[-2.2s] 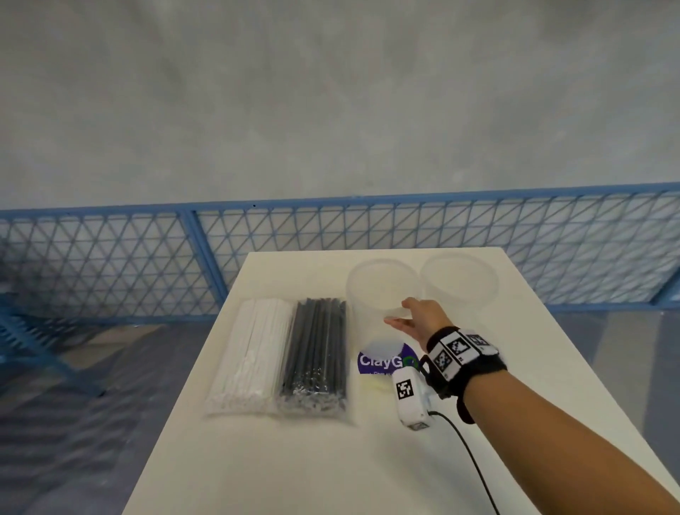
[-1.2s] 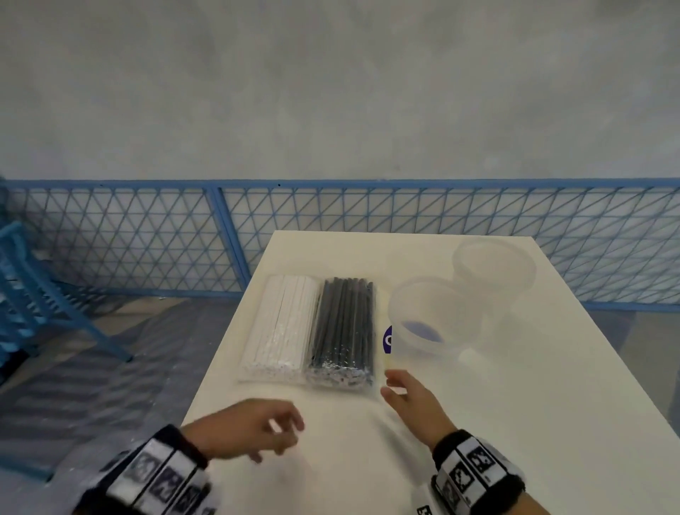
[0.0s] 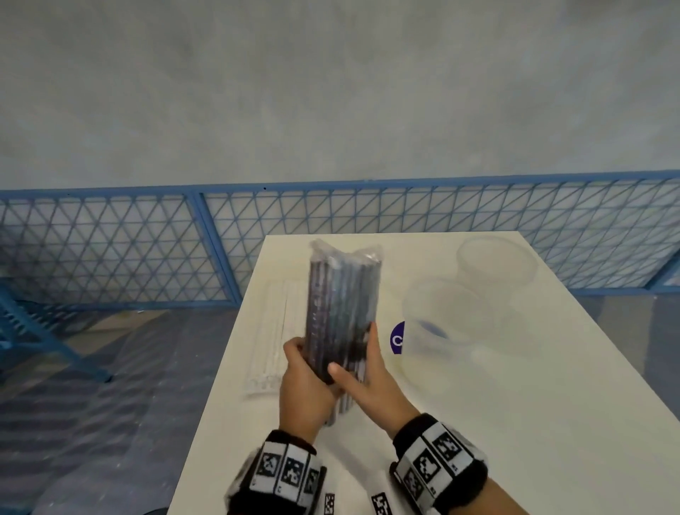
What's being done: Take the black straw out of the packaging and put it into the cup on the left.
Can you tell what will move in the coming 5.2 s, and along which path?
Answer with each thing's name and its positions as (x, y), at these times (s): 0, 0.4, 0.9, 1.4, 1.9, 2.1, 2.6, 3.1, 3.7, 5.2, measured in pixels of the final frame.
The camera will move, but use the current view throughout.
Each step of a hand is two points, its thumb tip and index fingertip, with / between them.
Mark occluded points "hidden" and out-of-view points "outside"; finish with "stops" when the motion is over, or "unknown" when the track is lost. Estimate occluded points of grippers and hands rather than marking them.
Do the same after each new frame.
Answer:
clear plastic bag for black straws: (341, 324) (394, 361) (408, 398) (383, 406) (381, 409) (381, 408) (379, 389) (374, 381) (376, 386) (383, 383)
left hand: (349, 372)/(313, 340) (395, 404)/(361, 353) (415, 402)/(387, 337) (392, 413)/(378, 340) (387, 415)/(372, 345) (384, 417)/(369, 349) (387, 411)/(364, 337) (396, 399)/(362, 344) (400, 378)/(361, 321) (410, 380)/(381, 326)
right hand: (325, 362)/(357, 317) (385, 375)/(381, 340) (434, 369)/(471, 294) (418, 339)/(413, 342) (422, 339)/(414, 342) (428, 324)/(422, 329) (442, 265)/(451, 260) (392, 337)/(376, 313) (396, 300)/(389, 300) (409, 276)/(413, 275)

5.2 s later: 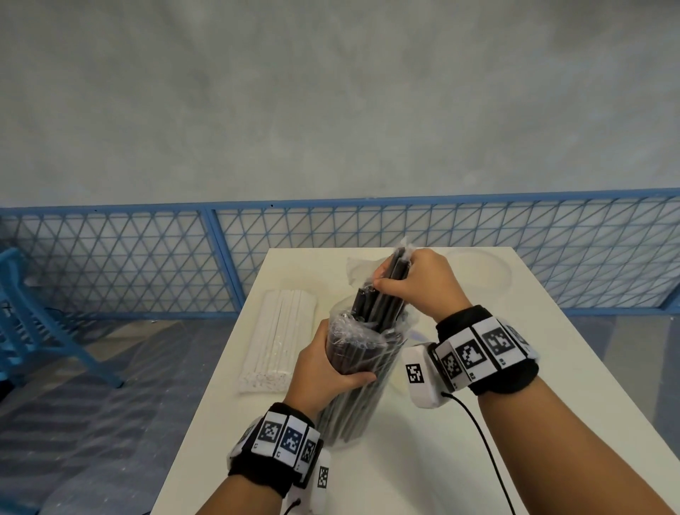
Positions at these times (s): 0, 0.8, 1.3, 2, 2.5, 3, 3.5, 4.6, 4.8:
clear plastic bag for black straws: (356, 380) (349, 375) (348, 375) (357, 380) (355, 382) (349, 392) (347, 401) (340, 396) (342, 395)
bunch of black straws: (385, 289) (367, 283) (371, 274) (376, 277) (388, 271) (391, 262) (395, 247) (461, 241) (498, 221)
left hand: (377, 376)/(352, 326) (374, 359)/(340, 300) (373, 353)/(336, 306) (388, 341)/(346, 266) (383, 337)/(347, 267) (381, 344)/(362, 280) (377, 344)/(358, 292) (342, 336)/(320, 302) (339, 334)/(317, 302)
right hand: (375, 280)/(379, 280) (339, 304)/(359, 281) (346, 280)/(355, 265) (344, 302)/(354, 289) (358, 276)/(359, 263) (365, 256)/(371, 251) (355, 276)/(368, 269) (433, 231)/(436, 233) (456, 216)/(469, 214)

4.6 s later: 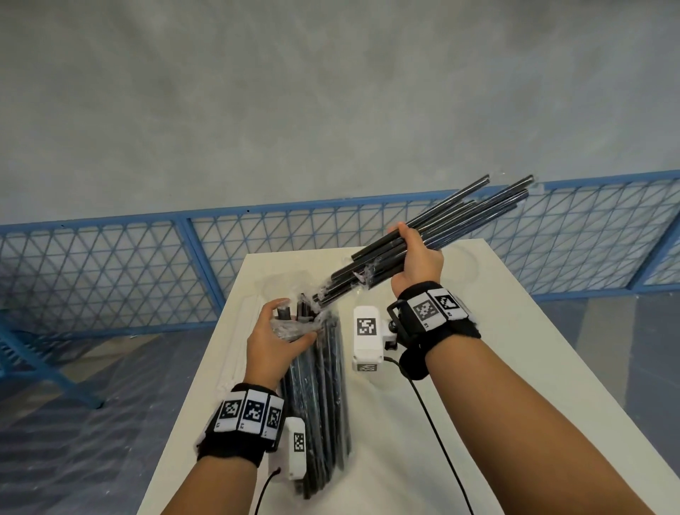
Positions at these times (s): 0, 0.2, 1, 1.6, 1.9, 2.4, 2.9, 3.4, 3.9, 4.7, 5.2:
clear plastic bag for black straws: (316, 395) (317, 395) (326, 379) (314, 375) (314, 378) (314, 377) (314, 384) (318, 379) (323, 377) (326, 372) (322, 370)
bunch of black straws: (423, 236) (454, 215) (377, 303) (385, 302) stops
bunch of black straws: hidden hidden hidden hidden hidden hidden hidden hidden (335, 315) (363, 293) (396, 271)
left hand: (315, 336)/(291, 304) (312, 334)/(289, 304) (331, 335)/(304, 294) (330, 349)/(259, 287) (332, 357)/(297, 314) (336, 354)/(297, 315) (333, 367)/(296, 318) (337, 370)/(304, 312) (341, 366)/(308, 316) (344, 363)/(314, 317) (337, 358)/(309, 314)
right hand: (396, 227)/(401, 228) (417, 211)/(429, 209) (378, 275)/(387, 256) (324, 321)/(327, 291) (325, 344)/(329, 300) (315, 336)/(324, 295) (306, 354)/(315, 312) (307, 356)/(317, 313) (320, 313)/(322, 302) (344, 277)/(356, 267) (392, 237)/(398, 239)

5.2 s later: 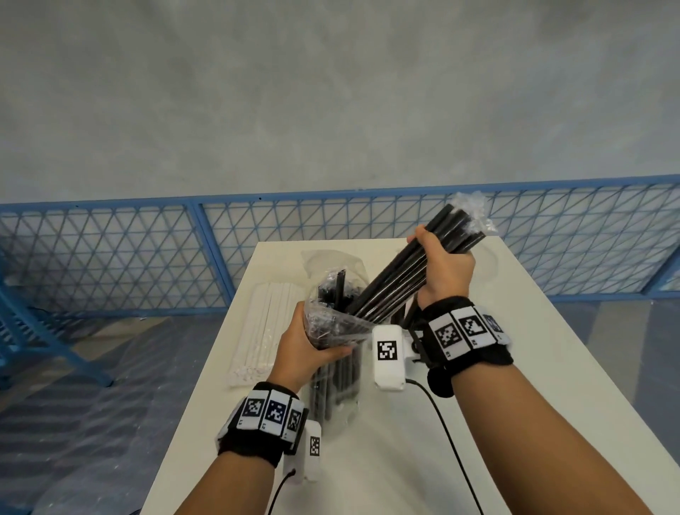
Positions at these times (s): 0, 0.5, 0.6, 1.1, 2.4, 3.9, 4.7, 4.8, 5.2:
clear plastic bag for black straws: (337, 361) (328, 358) (330, 358) (335, 359) (335, 360) (341, 363) (322, 369) (320, 368) (327, 365)
bunch of black straws: (416, 265) (468, 238) (461, 241) (411, 287) (406, 283) hidden hidden hidden hidden
bunch of black straws: hidden hidden hidden hidden hidden (373, 295) (474, 231) (482, 230) (412, 272)
left hand: (352, 350)/(326, 305) (329, 333)/(299, 298) (331, 334)/(300, 297) (338, 337)/(308, 299) (346, 345)/(324, 305) (352, 351)/(338, 317) (336, 337)/(312, 313) (331, 335)/(307, 313) (338, 334)/(311, 304)
right hand: (415, 230)/(420, 233) (477, 200)/(492, 202) (461, 202)/(481, 200) (392, 279)/(426, 252) (345, 313)/(359, 275) (360, 283)/(368, 271) (470, 198)/(495, 196) (477, 195)/(500, 195) (398, 267)/(414, 247)

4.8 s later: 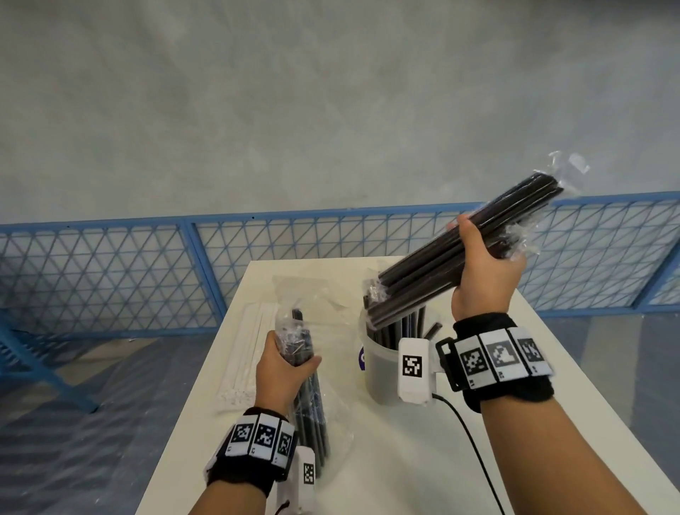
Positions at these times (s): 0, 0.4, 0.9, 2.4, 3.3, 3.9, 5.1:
clear plastic bag for black straws: (309, 391) (316, 386) (312, 381) (324, 369) (320, 361) (301, 339) (277, 345)
bunch of black straws: (465, 250) (400, 291) (376, 296) hidden hidden hidden hidden
bunch of black straws: (307, 388) (316, 389) (313, 385) (336, 343) (386, 303) (406, 290) hidden
left hand: (320, 356)/(296, 334) (328, 355)/(300, 324) (327, 355)/(297, 321) (351, 389)/(328, 335) (341, 380)/(326, 358) (317, 355)/(307, 347) (298, 351)/(298, 346)
right hand: (459, 216)/(481, 216) (386, 287)/(400, 267) (364, 289)/(370, 246) (308, 354)/(320, 334) (392, 265)/(402, 260) (375, 284)/(397, 265) (353, 320)/(397, 274)

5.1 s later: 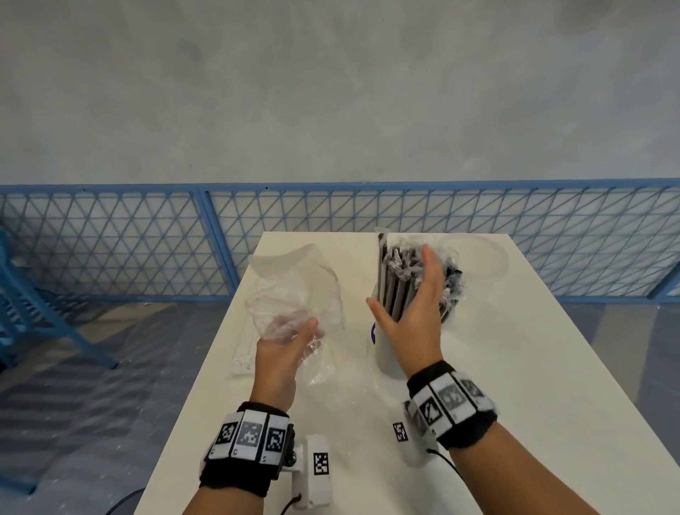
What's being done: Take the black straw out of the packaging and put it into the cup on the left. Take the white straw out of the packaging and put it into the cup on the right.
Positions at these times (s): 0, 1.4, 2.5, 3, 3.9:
clear plastic bag for black straws: (297, 313) (267, 416) (292, 428) (306, 435) (353, 425)
left hand: (317, 320)/(316, 316) (223, 405)/(222, 380) (303, 466)/(280, 396) (294, 478)/(266, 395) (419, 321)/(402, 254)
right hand: (373, 293)/(422, 248) (295, 451)/(301, 383) (314, 472)/(312, 422) (333, 480)/(340, 413) (405, 306)/(442, 240)

